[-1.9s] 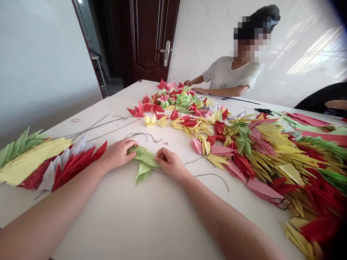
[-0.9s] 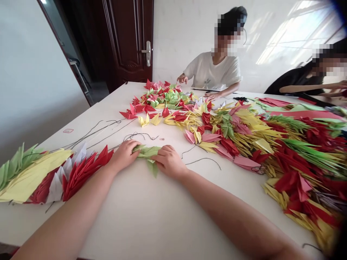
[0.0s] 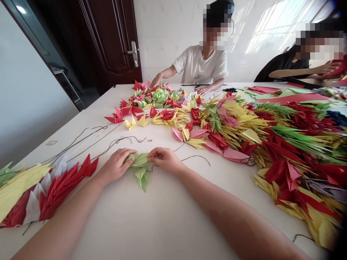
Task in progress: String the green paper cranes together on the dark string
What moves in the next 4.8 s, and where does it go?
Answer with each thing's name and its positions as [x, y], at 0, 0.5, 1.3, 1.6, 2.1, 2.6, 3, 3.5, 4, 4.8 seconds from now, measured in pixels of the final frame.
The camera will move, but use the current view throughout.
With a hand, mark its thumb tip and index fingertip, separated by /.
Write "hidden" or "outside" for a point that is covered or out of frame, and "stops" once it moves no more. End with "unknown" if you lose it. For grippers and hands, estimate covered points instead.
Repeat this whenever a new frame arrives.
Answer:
dark string: [184, 159] [184, 159] [184, 159] [184, 159] [184, 159] [183, 160] [181, 160] [180, 160] [176, 161] [175, 161]
left hand: [133, 158]/[137, 153] [133, 156]/[136, 153] [130, 158]/[136, 153] [137, 162]/[138, 154] [139, 163]/[139, 155] [133, 161]/[135, 153] [133, 161]/[135, 154] stops
right hand: [148, 159]/[148, 159] [152, 154]/[152, 154] [149, 160]/[144, 160] [147, 162]/[139, 159] [151, 157]/[145, 148] [152, 159]/[152, 161] [147, 171]/[146, 171] [147, 169]/[145, 163] [141, 180]/[147, 175] [143, 184]/[135, 173]

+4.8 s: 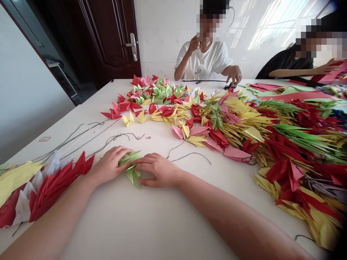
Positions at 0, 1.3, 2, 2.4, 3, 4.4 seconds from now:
left hand: [132, 161]/[134, 153] [132, 161]/[134, 152] [132, 161]/[134, 153] [133, 160]/[134, 153] [133, 164]/[134, 153] [132, 170]/[136, 157]
right hand: [140, 183]/[132, 172] [140, 183]/[132, 170] [140, 184]/[132, 170] [140, 174]/[133, 170] [150, 162]/[142, 161] [150, 165]/[142, 162]

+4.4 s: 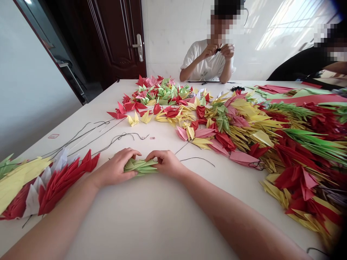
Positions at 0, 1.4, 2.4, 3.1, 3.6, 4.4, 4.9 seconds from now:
bunch of green paper cranes: [140, 166] [132, 156] [137, 158] [137, 161] [137, 156] [141, 158] [141, 158]
dark string: [182, 160] [169, 152] [181, 157] [180, 157] [185, 158] [189, 159] [192, 160]
left hand: [136, 170]/[141, 157] [137, 163]/[132, 153] [143, 165]/[139, 155] [143, 166]/[145, 151] [130, 167]/[131, 154] [129, 168]/[131, 153] [132, 166]/[133, 157]
right hand: [154, 165]/[146, 162] [167, 141]/[171, 149] [147, 153]/[155, 158] [147, 158]/[153, 164] [153, 149]/[158, 156] [158, 146]/[162, 153] [158, 146]/[162, 153]

